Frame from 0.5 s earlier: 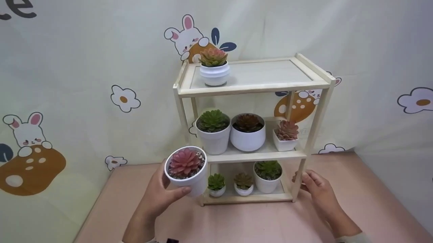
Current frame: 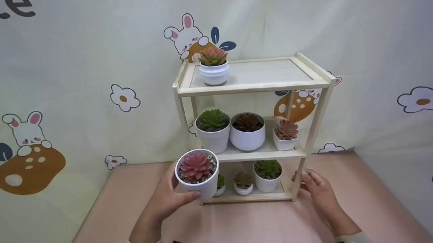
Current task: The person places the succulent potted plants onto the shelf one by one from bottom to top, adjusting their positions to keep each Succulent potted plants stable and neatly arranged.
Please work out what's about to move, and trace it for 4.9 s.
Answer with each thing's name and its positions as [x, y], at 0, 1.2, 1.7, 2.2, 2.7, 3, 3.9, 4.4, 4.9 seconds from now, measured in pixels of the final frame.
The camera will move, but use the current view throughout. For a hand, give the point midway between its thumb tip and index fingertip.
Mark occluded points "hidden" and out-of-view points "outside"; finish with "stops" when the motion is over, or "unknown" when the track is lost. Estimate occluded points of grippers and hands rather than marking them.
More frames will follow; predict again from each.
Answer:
pink succulent in large round white pot: [198, 173] [213, 173] [216, 167] [228, 145] [243, 119] [251, 105] [273, 62] [281, 49] [282, 45]
left hand: [193, 176] [208, 175] [213, 169] [225, 149] [241, 125] [249, 111] [270, 69] [274, 56] [277, 52]

